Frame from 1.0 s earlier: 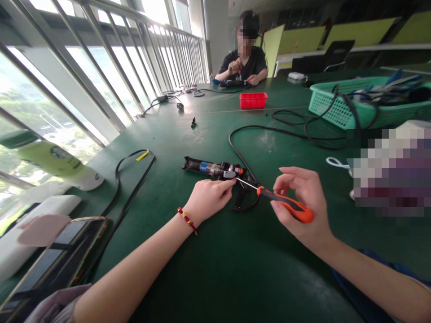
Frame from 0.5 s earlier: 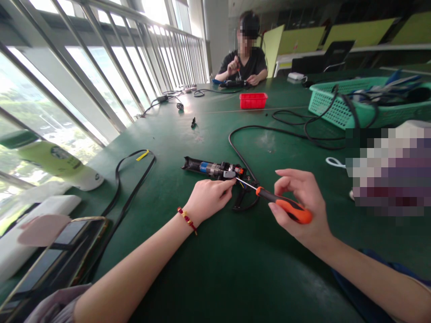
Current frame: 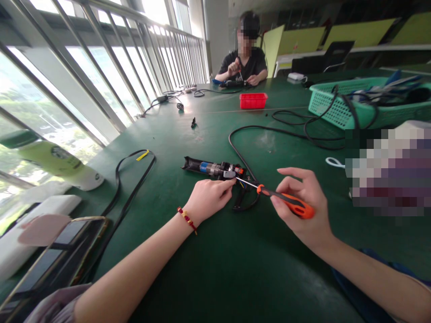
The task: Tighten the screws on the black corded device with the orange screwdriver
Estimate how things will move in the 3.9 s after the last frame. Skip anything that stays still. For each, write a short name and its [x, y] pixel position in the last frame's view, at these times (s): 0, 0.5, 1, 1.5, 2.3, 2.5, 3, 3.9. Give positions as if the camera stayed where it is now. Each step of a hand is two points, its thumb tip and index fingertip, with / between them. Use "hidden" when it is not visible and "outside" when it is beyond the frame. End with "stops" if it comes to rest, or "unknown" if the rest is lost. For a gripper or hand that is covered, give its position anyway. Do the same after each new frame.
orange and black screwdriver: [280, 198] [280, 198] [280, 199] [279, 199] [279, 199] [279, 200] [276, 188] [276, 191]
right hand: [271, 198]/[278, 177] [271, 200]/[273, 186] [269, 201]/[270, 188] [269, 199]/[273, 182] [270, 199]/[271, 186] [269, 203]/[275, 173] [269, 200]/[276, 171] [270, 201]/[272, 181]

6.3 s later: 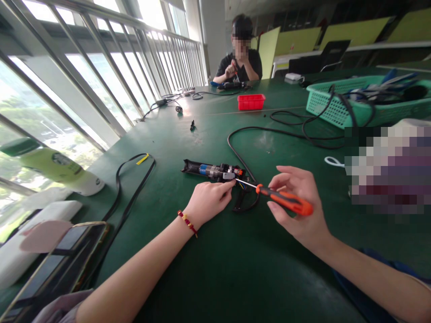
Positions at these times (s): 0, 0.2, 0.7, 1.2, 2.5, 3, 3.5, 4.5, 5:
orange and black screwdriver: [278, 197] [277, 202] [279, 200] [278, 199] [277, 196] [267, 214] [253, 240] [250, 230] [260, 235]
black corded device: [214, 171] [214, 171] [214, 171] [214, 171] [214, 171] [214, 171] [204, 180] [135, 184] [221, 175]
left hand: [228, 191]/[234, 184] [228, 191]/[235, 184] [228, 191]/[235, 184] [228, 191]/[235, 184] [228, 191]/[235, 183] [218, 178]/[222, 156] [205, 187]/[199, 181] [146, 183]/[140, 175] [224, 177]/[221, 165]
right hand: [268, 202]/[276, 173] [264, 203]/[263, 188] [269, 200]/[270, 184] [269, 202]/[272, 181] [269, 202]/[271, 190] [256, 224]/[251, 217] [252, 258]/[241, 251] [249, 246]/[238, 237] [254, 253]/[249, 242]

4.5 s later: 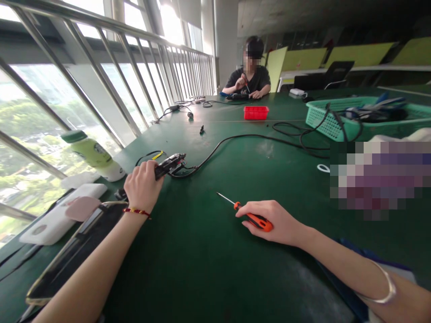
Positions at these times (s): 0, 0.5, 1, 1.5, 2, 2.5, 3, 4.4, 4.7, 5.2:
orange and black screwdriver: [247, 214] [254, 216] [252, 209] [253, 208] [275, 179] [261, 195] [256, 200] stops
black corded device: [159, 170] [228, 165] [229, 161] [227, 162] stops
left hand: [164, 173]/[159, 166] [228, 172]/[226, 162] [214, 159]/[214, 156] [189, 175]/[194, 173] [218, 193]/[221, 192] [217, 190]/[218, 191] [213, 182]/[217, 180] [225, 168]/[229, 166] [222, 166]/[226, 161] [230, 173]/[235, 171]
right hand: [246, 225]/[237, 219] [249, 228]/[245, 221] [248, 221]/[241, 215] [249, 217]/[244, 213] [267, 184]/[264, 181] [253, 201]/[253, 202] [248, 212]/[248, 207] stops

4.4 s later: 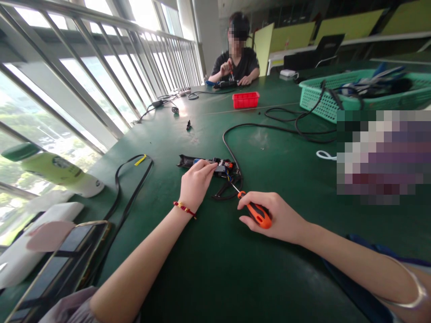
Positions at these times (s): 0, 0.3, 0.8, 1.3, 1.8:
orange and black screwdriver: [251, 205] [252, 204] [252, 207] [255, 198] [266, 181]
left hand: [215, 169]/[219, 166] [211, 167]/[215, 160] [220, 175]/[226, 171] [220, 175]/[225, 173] [222, 176]/[212, 165]
right hand: [243, 221]/[241, 212] [244, 220]/[241, 212] [245, 220]/[240, 214] [248, 207]/[244, 194] [266, 190]/[266, 181]

